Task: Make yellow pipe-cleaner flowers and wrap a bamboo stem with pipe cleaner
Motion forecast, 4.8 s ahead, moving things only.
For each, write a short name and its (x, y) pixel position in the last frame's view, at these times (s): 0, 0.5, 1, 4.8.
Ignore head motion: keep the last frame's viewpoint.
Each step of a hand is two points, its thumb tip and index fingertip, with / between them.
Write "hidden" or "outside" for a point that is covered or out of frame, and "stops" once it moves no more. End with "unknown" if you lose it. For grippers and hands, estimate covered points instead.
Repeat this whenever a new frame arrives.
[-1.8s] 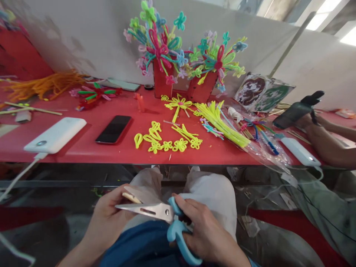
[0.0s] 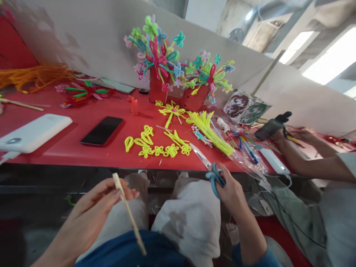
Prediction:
blue-handled scissors: (210, 168) (206, 152) (210, 157) (210, 157)
bamboo stick: (129, 213) (119, 203) (109, 194) hidden
right hand: (213, 180)/(213, 165) (204, 158)/(201, 154) (154, 190)/(149, 187) (216, 85)/(215, 86)

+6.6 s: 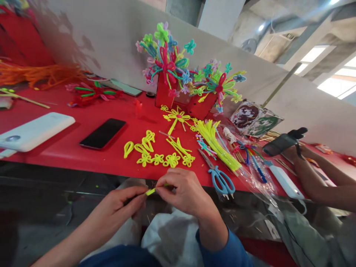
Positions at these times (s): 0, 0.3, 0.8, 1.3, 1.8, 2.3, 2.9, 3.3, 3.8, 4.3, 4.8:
yellow pipe cleaner: (151, 191) (149, 194) (140, 204) (137, 209) (136, 210) (127, 202) (129, 195) (129, 198) (134, 200) (184, 257) outside
left hand: (149, 194)/(148, 206) (146, 196)/(144, 211) (140, 206)/(133, 226) (137, 211)/(131, 232) (134, 214)/(130, 234) (122, 204)/(125, 208) (126, 199)/(129, 197) (126, 200)/(131, 201) (131, 205)/(137, 203) (128, 221)/(129, 234) (124, 211)/(127, 207)
right hand: (158, 187)/(156, 191) (153, 190)/(152, 192) (141, 199)/(140, 201) (137, 208)/(137, 209) (139, 205)/(134, 208) (135, 207)/(125, 200) (133, 209)/(129, 210) (133, 210)/(133, 209) (137, 211)/(139, 214) (136, 208)/(131, 215) (133, 209)/(124, 214)

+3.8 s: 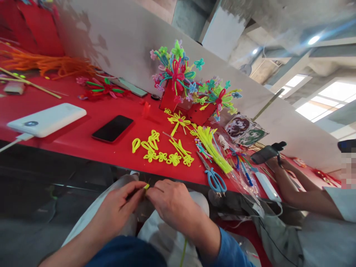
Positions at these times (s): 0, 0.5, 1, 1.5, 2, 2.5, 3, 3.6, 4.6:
yellow pipe cleaner: (147, 187) (191, 231) (186, 240) (180, 235) (147, 175) (150, 173) (149, 178) (171, 205) (166, 197)
left hand: (146, 190)/(148, 190) (145, 202)/(144, 214) (141, 194)/(142, 192) (143, 186)/(142, 186) (147, 176)/(147, 180) (151, 175)/(151, 177) (146, 181)/(150, 180) (167, 208)/(168, 214) (161, 205)/(163, 201)
right hand: (149, 196)/(150, 200) (150, 193)/(145, 198) (147, 194)/(139, 197) (148, 186)/(142, 182) (149, 174)/(145, 177) (154, 172)/(149, 176) (156, 181)/(148, 185) (171, 200)/(170, 202) (165, 201)/(163, 202)

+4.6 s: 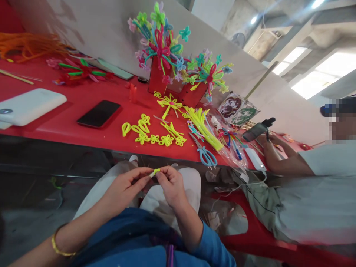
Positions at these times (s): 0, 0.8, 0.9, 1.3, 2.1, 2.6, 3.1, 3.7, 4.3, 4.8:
bamboo stick: (151, 176) (98, 192) (100, 189) (148, 180) (147, 177) (147, 175) (99, 198) (126, 189) (148, 181) (94, 200)
yellow pipe cleaner: (156, 171) (153, 179) (154, 182) (153, 178) (154, 175) (152, 172) (162, 189) (155, 185) (155, 175) (152, 175)
left hand: (151, 177)/(154, 176) (149, 181)/(151, 182) (149, 185)/(150, 188) (149, 181)/(153, 180) (151, 181)/(152, 180) (149, 176)/(149, 176) (149, 183)/(151, 185) (148, 188)/(151, 190) (150, 180)/(152, 184) (147, 178)/(149, 178)
right hand: (155, 174)/(155, 176) (156, 179)/(152, 183) (158, 177)/(154, 182) (154, 178)/(155, 180) (152, 179)/(153, 180) (153, 178)/(150, 179) (153, 184)/(150, 188) (152, 182)/(154, 183) (154, 178)/(154, 180) (152, 184)/(146, 186)

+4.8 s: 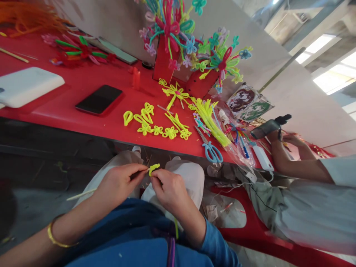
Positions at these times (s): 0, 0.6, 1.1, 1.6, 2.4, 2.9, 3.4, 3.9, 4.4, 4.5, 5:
bamboo stick: (92, 191) (147, 179) (147, 174) (146, 170) (146, 172) (146, 174) (146, 171) (96, 183) (145, 178) (145, 176) (147, 173)
yellow pipe cleaner: (154, 168) (156, 176) (153, 168) (154, 164) (158, 187) (154, 169) (155, 165) (153, 181) (156, 174) (155, 170) (156, 166)
left hand: (148, 171)/(150, 171) (150, 179)/(152, 182) (146, 174)/(151, 171) (146, 173)/(152, 168) (146, 186)/(153, 190) (143, 177)/(150, 172) (144, 172)/(149, 170) (146, 182)/(150, 184) (144, 180)/(150, 178) (144, 179)/(150, 175) (147, 176)/(152, 172)
right hand: (153, 178)/(147, 179) (152, 178)/(151, 182) (149, 173)/(149, 174) (152, 172)/(150, 172) (152, 180)/(155, 182) (150, 177)/(151, 180) (150, 173)/(148, 178) (155, 175)/(154, 179) (152, 178)/(151, 178) (150, 175)/(151, 177) (151, 171)/(152, 176)

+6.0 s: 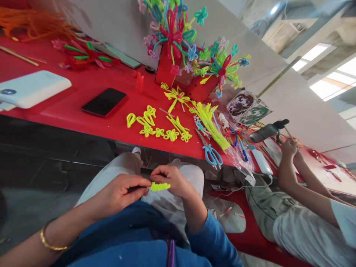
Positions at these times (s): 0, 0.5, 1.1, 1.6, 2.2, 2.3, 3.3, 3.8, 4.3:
bamboo stick: (149, 188) (146, 175) (144, 171) (97, 187) (146, 175) (145, 174) (96, 191) (140, 174) hidden
yellow pipe cleaner: (160, 187) (155, 169) (153, 165) (159, 190) (156, 168) (155, 167) (159, 198) (150, 164) (152, 168)
left hand: (147, 189)/(152, 193) (145, 177)/(151, 174) (144, 173)/(147, 171) (145, 189)/(151, 193) (146, 178)/(150, 175) (145, 177)/(150, 175) (147, 197)/(146, 206) (146, 175)/(144, 173) (150, 178)/(146, 182)
right hand: (150, 178)/(152, 181) (150, 177)/(151, 179) (151, 180)/(146, 178) (153, 183)/(153, 186) (150, 176)/(152, 183) (148, 175)/(148, 180) (151, 189)/(152, 193) (143, 175)/(145, 182) (151, 169)/(150, 163)

